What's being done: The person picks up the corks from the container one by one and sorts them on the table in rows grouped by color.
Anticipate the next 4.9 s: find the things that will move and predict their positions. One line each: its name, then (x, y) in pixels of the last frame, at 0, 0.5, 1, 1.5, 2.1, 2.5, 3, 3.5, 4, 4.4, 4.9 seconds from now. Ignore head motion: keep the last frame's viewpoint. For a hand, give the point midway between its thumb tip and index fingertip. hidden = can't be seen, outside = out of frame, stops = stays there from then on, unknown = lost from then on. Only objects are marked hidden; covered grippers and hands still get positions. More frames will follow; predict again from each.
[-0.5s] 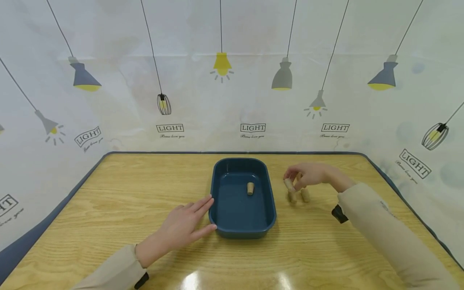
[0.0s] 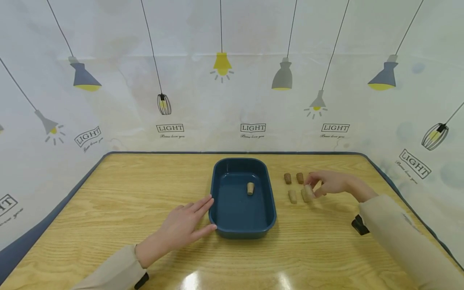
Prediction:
light tan cork: (309, 191) (317, 196) stops
right hand: (305, 189) (312, 191) (313, 189) (313, 190) (303, 175) (281, 166) (256, 167) (241, 167) (238, 173) (241, 178) (245, 184)

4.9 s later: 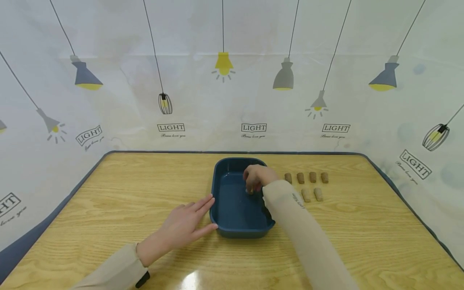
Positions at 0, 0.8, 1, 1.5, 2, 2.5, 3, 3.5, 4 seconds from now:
light tan cork: (250, 188) (239, 187) (237, 186) (235, 173) (256, 172) (278, 176) (303, 185) (323, 191) (330, 194)
right hand: (245, 184) (239, 186) (237, 184) (235, 173) (254, 172) (275, 175) (299, 182) (317, 187) (325, 190)

